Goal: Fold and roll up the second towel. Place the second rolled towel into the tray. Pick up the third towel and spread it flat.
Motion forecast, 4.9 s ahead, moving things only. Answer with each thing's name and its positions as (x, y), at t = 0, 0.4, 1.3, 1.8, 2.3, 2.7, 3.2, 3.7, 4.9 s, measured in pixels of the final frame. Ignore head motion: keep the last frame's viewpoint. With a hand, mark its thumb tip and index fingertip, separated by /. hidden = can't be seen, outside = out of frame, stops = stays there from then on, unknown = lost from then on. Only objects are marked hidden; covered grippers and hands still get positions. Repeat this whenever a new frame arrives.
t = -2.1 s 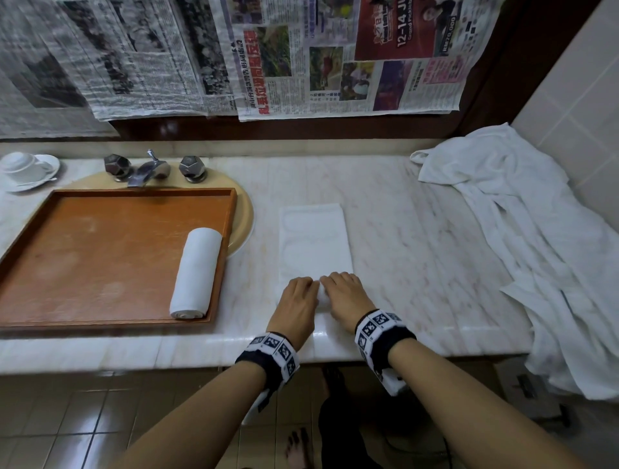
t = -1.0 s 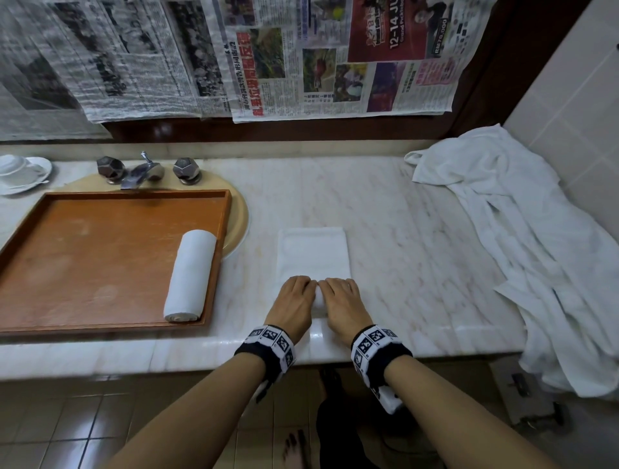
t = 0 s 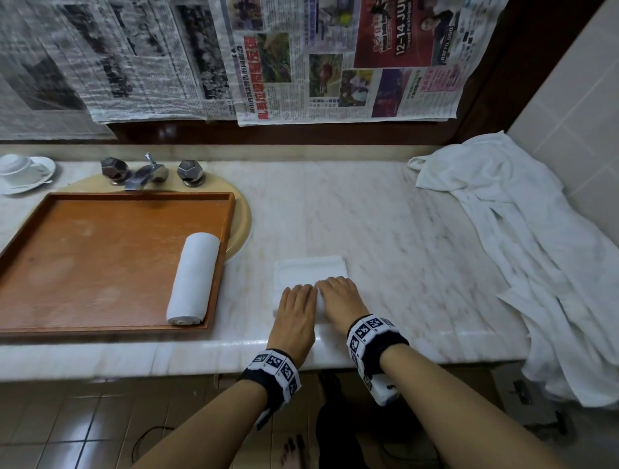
white hand towel: (311, 280) (313, 284) (314, 268) (283, 250) (139, 258) (151, 275) (160, 280) (157, 280) hidden
left hand: (300, 320)/(310, 294) (304, 318)/(307, 285) (317, 289)/(305, 254) (280, 269)/(276, 242) (158, 252)/(141, 259) (167, 261)/(162, 279) (169, 257)/(164, 282) (165, 257)/(165, 279) (563, 280)/(606, 275)
right hand: (322, 294)/(315, 286) (329, 315)/(321, 285) (317, 285)/(318, 257) (286, 273)/(288, 241) (196, 264)/(219, 243) (185, 271)/(211, 256) (188, 270)/(214, 254) (190, 269)/(216, 256) outside

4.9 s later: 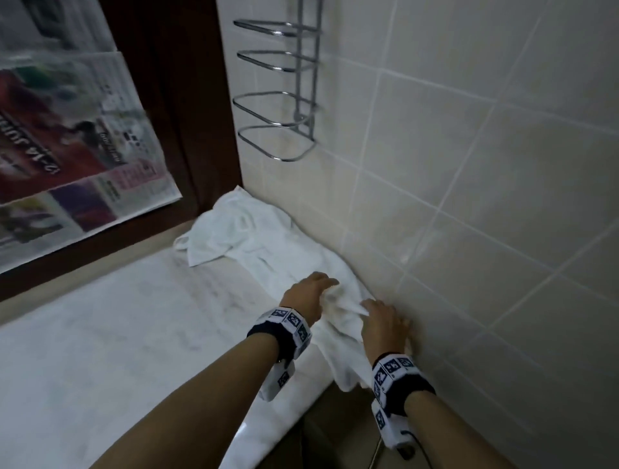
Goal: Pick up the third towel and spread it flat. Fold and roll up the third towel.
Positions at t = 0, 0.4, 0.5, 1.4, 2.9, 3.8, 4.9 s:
white hand towel: (340, 305) (285, 264) (218, 228) outside hidden (134, 432) (116, 415)
left hand: (311, 307)/(334, 284) (235, 224)/(248, 218) (152, 171)/(161, 156) unknown
right hand: (363, 318)/(360, 300) (298, 231)/(298, 233) (208, 151)/(205, 145) unknown

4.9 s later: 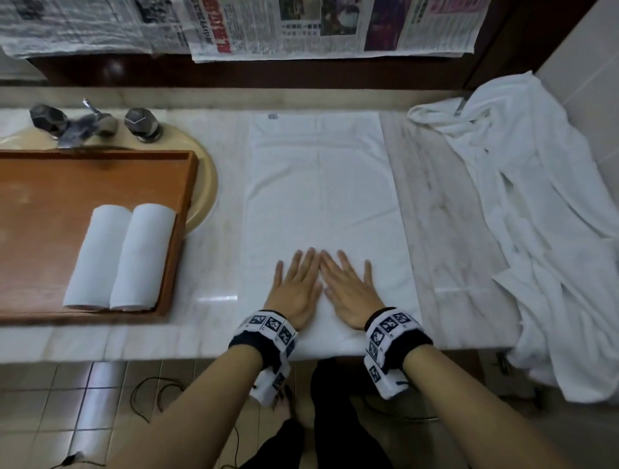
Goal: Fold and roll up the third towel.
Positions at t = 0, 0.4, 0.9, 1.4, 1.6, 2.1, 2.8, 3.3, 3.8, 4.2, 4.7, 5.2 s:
white hand towel: (326, 232) (326, 234) (324, 234) (326, 227) (327, 233) (328, 214) (326, 209) (323, 206) (322, 211) (325, 223) (325, 228) (326, 232)
left hand: (316, 280)/(313, 252) (321, 285)/(312, 259) (270, 274)/(249, 252) (325, 222)/(313, 204) (278, 202)/(258, 191) (284, 162)/(267, 155) (331, 144)/(325, 138) (317, 131)/(310, 123) (277, 141)/(268, 127) (317, 182)/(314, 167) (317, 232)/(314, 210) (296, 257)/(287, 230)
right hand: (329, 286)/(324, 256) (327, 291)/(326, 263) (391, 273)/(412, 252) (339, 224)/(348, 200) (377, 207)/(401, 193) (366, 174)/(381, 157) (332, 164)/(328, 144) (326, 147)/(327, 128) (360, 149)/(367, 130) (324, 207)/(323, 181) (332, 256)/(333, 227) (350, 267)/(355, 239)

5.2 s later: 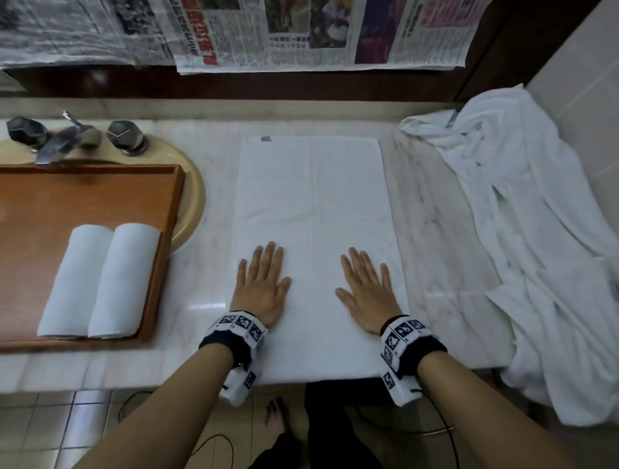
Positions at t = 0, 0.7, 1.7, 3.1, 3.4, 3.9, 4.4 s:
white hand towel: (316, 250) (315, 256) (318, 258) (284, 241) (277, 250) (276, 248) (273, 240)
left hand: (285, 276)/(277, 248) (282, 221)/(265, 206) (271, 196)/(257, 175) (268, 171)/(275, 194) (240, 191)/(239, 209) (235, 189)/(236, 200) (238, 194)/(238, 204)
right hand: (341, 286)/(346, 256) (340, 229)/(356, 207) (375, 151)/(373, 152) (277, 115)/(276, 119) (268, 143)/(259, 142) (267, 139)/(267, 139) (260, 204)/(240, 184)

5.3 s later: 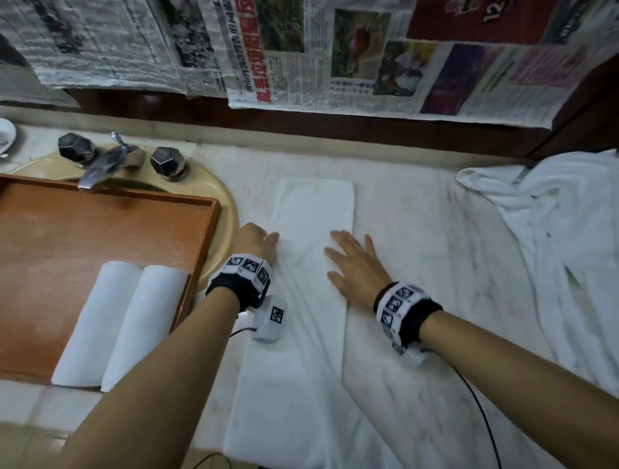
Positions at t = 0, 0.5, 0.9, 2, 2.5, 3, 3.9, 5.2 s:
white hand towel: (305, 314) (306, 320) (305, 327) (298, 337) (296, 338) (297, 337) (296, 345) (298, 330)
left hand: (275, 233)/(264, 241) (300, 358)/(307, 354) (292, 421)/(310, 408) (247, 466)/outside outside (251, 437)/(228, 425) (241, 432)/(231, 456) (254, 382)/(236, 346)
right hand: (330, 268)/(328, 243) (329, 356)/(334, 298) (333, 355)/(335, 313) (325, 405)/(335, 325) (324, 405)/(336, 326) (313, 438)/(335, 450) (324, 442)/(338, 458) (305, 401)/(334, 365)

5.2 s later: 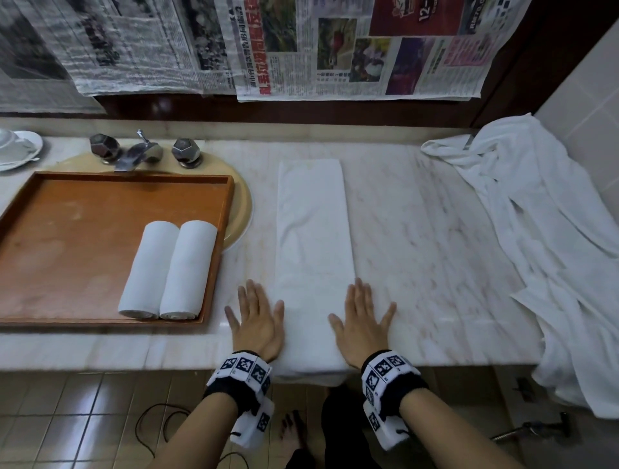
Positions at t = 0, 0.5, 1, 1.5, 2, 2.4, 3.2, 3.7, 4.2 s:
white hand towel: (313, 263) (315, 258) (317, 256) (319, 250) (320, 244) (320, 233) (322, 234) (321, 251) (322, 251)
left hand: (283, 304)/(263, 283) (297, 257)/(282, 244) (309, 222)/(295, 208) (294, 193)/(271, 191) (307, 199)/(302, 185) (306, 196)/(306, 176) (313, 204)/(313, 186) (276, 246)/(268, 228) (285, 283)/(277, 258)
right hand: (327, 316)/(346, 286) (324, 275)/(337, 251) (323, 232)/(332, 212) (343, 207)/(355, 191) (343, 211)/(340, 188) (342, 200)/(344, 179) (339, 217)/(337, 195) (365, 249)/(379, 230) (352, 287)/(364, 259)

